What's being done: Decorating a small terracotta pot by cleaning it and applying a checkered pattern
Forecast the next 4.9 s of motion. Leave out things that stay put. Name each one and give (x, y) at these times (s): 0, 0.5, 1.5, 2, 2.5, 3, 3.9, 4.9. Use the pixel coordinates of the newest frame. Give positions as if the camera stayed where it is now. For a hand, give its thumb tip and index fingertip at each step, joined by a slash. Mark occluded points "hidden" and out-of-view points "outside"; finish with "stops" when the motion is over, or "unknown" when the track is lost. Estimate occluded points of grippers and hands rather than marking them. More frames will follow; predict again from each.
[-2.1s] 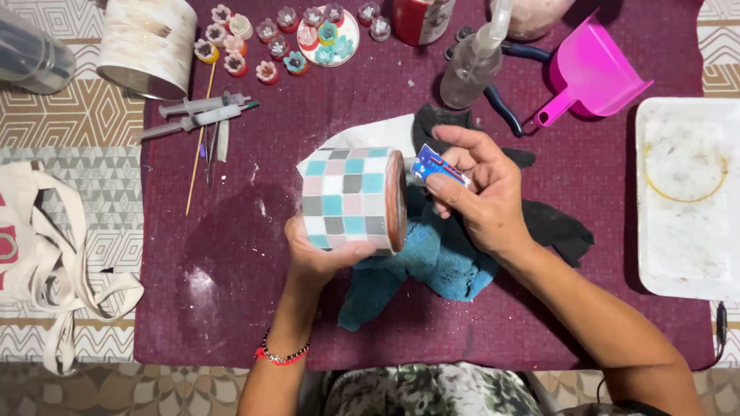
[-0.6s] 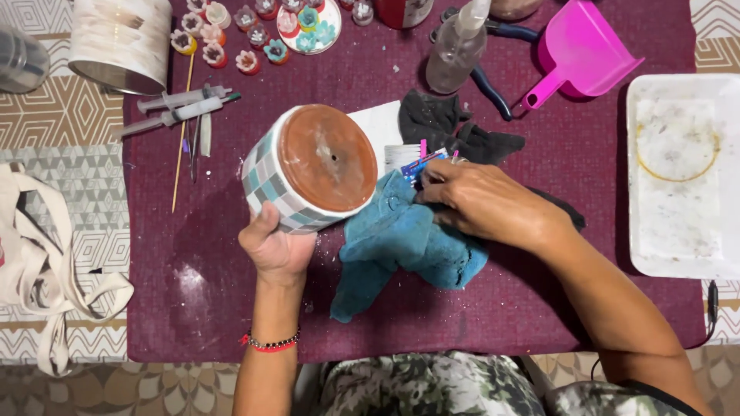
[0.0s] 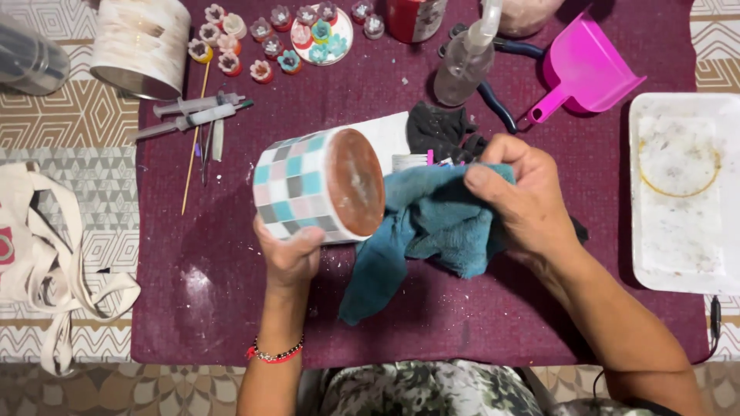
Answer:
checkered terracotta pot: (319, 186) (326, 195) (355, 206) (357, 219) (361, 220) (367, 224) (354, 206) (340, 201)
teal cloth: (425, 226) (405, 220) (420, 204) (439, 214) (434, 207) (436, 200) (417, 218) (412, 202)
left hand: (323, 235)/(295, 178) (367, 240)/(329, 225) (384, 253)/(345, 246) (368, 278)/(343, 254) (373, 274)/(350, 247) (374, 277)/(353, 256) (374, 256)/(343, 241) (345, 240)/(314, 200)
right hand: (464, 175)/(483, 184) (390, 237)/(385, 227) (426, 213)/(436, 229) (427, 189)/(441, 156) (430, 216)/(445, 198) (436, 206)/(449, 188) (421, 265)/(414, 264) (391, 266)/(405, 175)

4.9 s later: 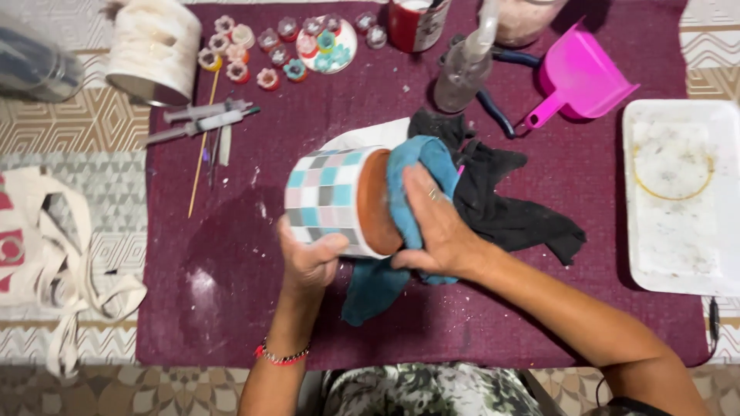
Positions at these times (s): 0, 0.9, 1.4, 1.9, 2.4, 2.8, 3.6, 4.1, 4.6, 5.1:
checkered terracotta pot: (343, 202) (334, 196) (331, 206) (334, 207) (343, 208) (331, 210) (328, 208) (343, 212) stops
teal cloth: (414, 202) (408, 206) (411, 205) (399, 214) (400, 218) (397, 227) (397, 227) (400, 230) (395, 227) (396, 224)
left hand: (349, 240)/(319, 201) (316, 228)/(303, 162) (330, 246)/(286, 215) (335, 250)/(321, 187) (342, 246)/(338, 202) (320, 241)/(308, 173) (295, 245)/(296, 172) (333, 252)/(326, 197) (332, 250)/(332, 190) (354, 258)/(333, 205)
right hand: (393, 266)/(407, 177) (386, 329)/(384, 223) (397, 349)/(383, 243) (381, 318)/(378, 186) (388, 342)/(379, 254) (384, 329)/(381, 216) (377, 324)/(392, 215) (377, 306)/(397, 207) (390, 344)/(387, 239) (371, 311)/(393, 184)

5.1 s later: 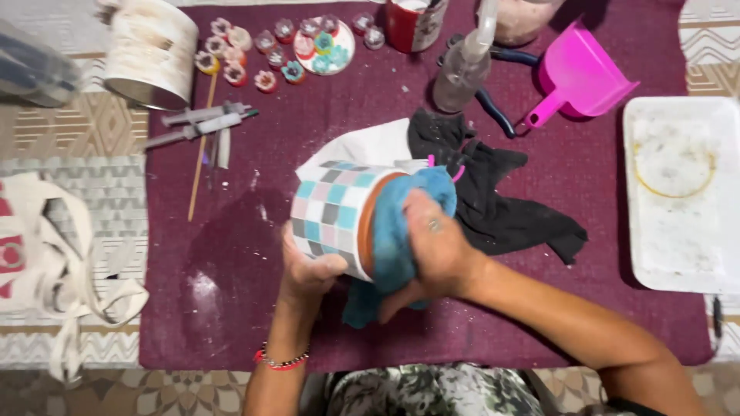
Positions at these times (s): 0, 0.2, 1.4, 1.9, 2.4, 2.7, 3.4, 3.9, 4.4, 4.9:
checkered terracotta pot: (345, 218) (345, 216) (311, 190) (305, 191) (311, 197) (308, 197) (326, 207) (328, 206) (319, 198) (330, 201)
teal cloth: (400, 228) (408, 225) (408, 235) (406, 229) (434, 217) (420, 219) (426, 223) (421, 222) stops
left hand: (359, 262)/(337, 209) (341, 264)/(330, 211) (234, 228)/(277, 165) (255, 235)/(274, 175) (253, 221)/(272, 168) (246, 217)/(269, 166) (359, 271)/(342, 220) (367, 257)/(347, 237) (353, 242)/(343, 219) (359, 245)/(348, 220)
right hand: (375, 315)/(397, 187) (375, 309)/(422, 197) (440, 187)/(430, 147) (421, 262)/(421, 242) (474, 163)/(460, 157) (458, 184)/(443, 175) (448, 181)/(454, 179) (383, 278)/(377, 268) (391, 269)/(375, 259) (382, 265)/(366, 249)

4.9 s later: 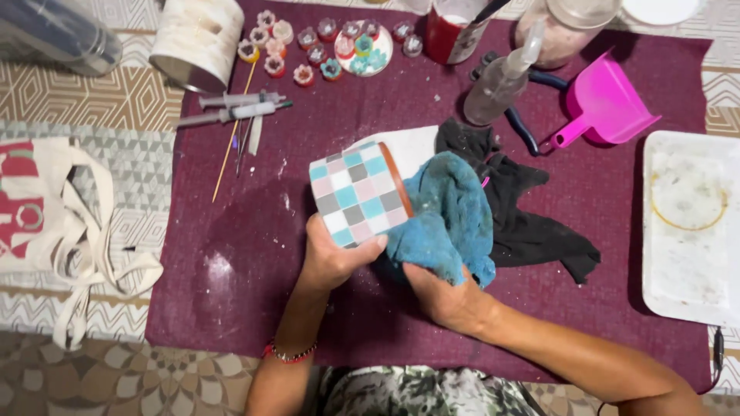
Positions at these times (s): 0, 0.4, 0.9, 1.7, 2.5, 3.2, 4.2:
checkered terracotta pot: (360, 194) (371, 195) (380, 216) (387, 203) (405, 224) (385, 206) (382, 221)
teal cloth: (443, 222) (441, 209) (432, 213) (446, 220) (453, 237) (428, 239) (427, 243)
left hand: (384, 239)/(375, 215) (396, 227)/(390, 230) (413, 260)/(395, 257) (404, 267)/(396, 263) (412, 268)/(404, 273) (387, 250)/(369, 247) (392, 256)/(367, 253)
right hand: (404, 261)/(390, 244) (414, 259)/(388, 249) (425, 227)/(411, 182) (411, 247)/(404, 244) (446, 147)/(410, 175) (428, 223)/(426, 194) (443, 265)/(406, 243)

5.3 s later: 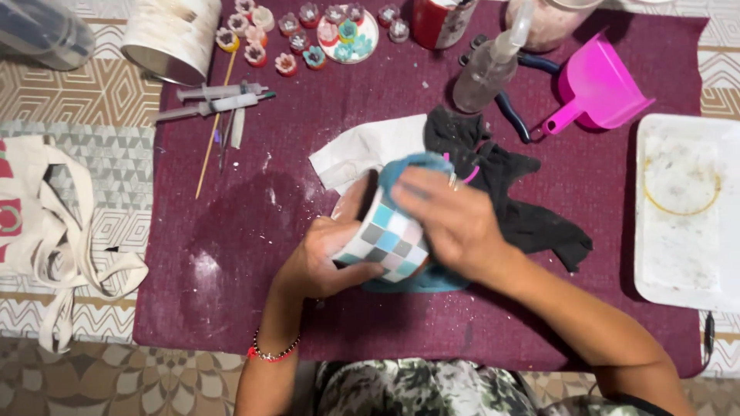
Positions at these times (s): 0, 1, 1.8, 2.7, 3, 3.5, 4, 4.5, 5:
checkered terracotta pot: (380, 231) (382, 214) (372, 203) (366, 200) (363, 197) (368, 203) stops
teal cloth: (416, 214) (435, 251) (438, 232) (428, 237) (427, 233) (423, 236) (417, 216) (434, 234) (423, 241)
left hand: (386, 264)/(357, 263) (380, 253)/(372, 211) (349, 210)/(352, 210) (371, 225)/(344, 220) (366, 223)/(338, 220) (375, 230)/(340, 228) (388, 241)/(349, 233) (372, 244)/(341, 235) (381, 230)/(352, 224)
right hand: (430, 210)/(395, 198) (405, 207)/(406, 163) (460, 146)/(442, 141) (423, 221)/(417, 213) (435, 231)/(417, 221) (435, 228)/(422, 212) (408, 244)/(399, 236) (434, 198)/(433, 178) (418, 231)/(410, 232)

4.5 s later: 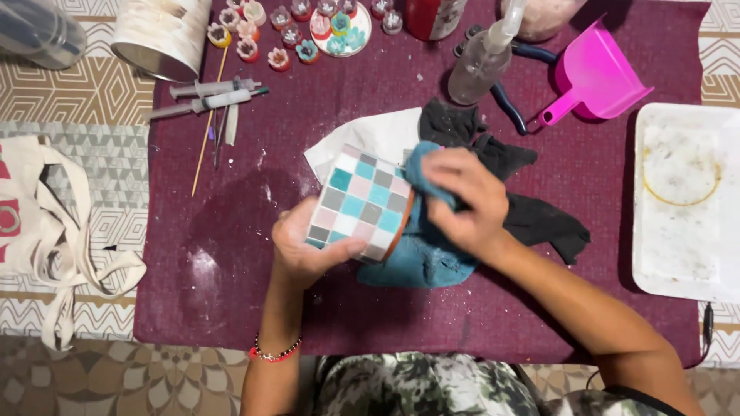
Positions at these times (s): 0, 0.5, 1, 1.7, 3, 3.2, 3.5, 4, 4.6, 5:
checkered terracotta pot: (361, 205) (361, 201) (363, 205) (350, 216) (383, 218) (381, 222) (371, 216) (379, 226) (392, 236) (370, 206)
teal cloth: (425, 231) (415, 238) (418, 220) (392, 205) (440, 252) (433, 250) (404, 220) (442, 245) (457, 246) (441, 223)
left hand: (363, 242)/(333, 234) (372, 228)/(343, 223) (374, 260)/(349, 245) (393, 263)/(363, 253) (362, 270)/(351, 237) (367, 253)/(361, 223) (385, 262)/(374, 232) (400, 281)/(381, 267) (407, 297)/(384, 282) (383, 259)/(365, 264)
right hand: (424, 195)/(423, 174) (410, 228)/(402, 229) (395, 275)/(371, 254) (397, 235)/(379, 209) (410, 168)/(401, 184) (406, 172)/(404, 190) (414, 218)/(396, 179) (414, 177)/(409, 203) (411, 176)/(413, 203) (398, 266)/(382, 235)

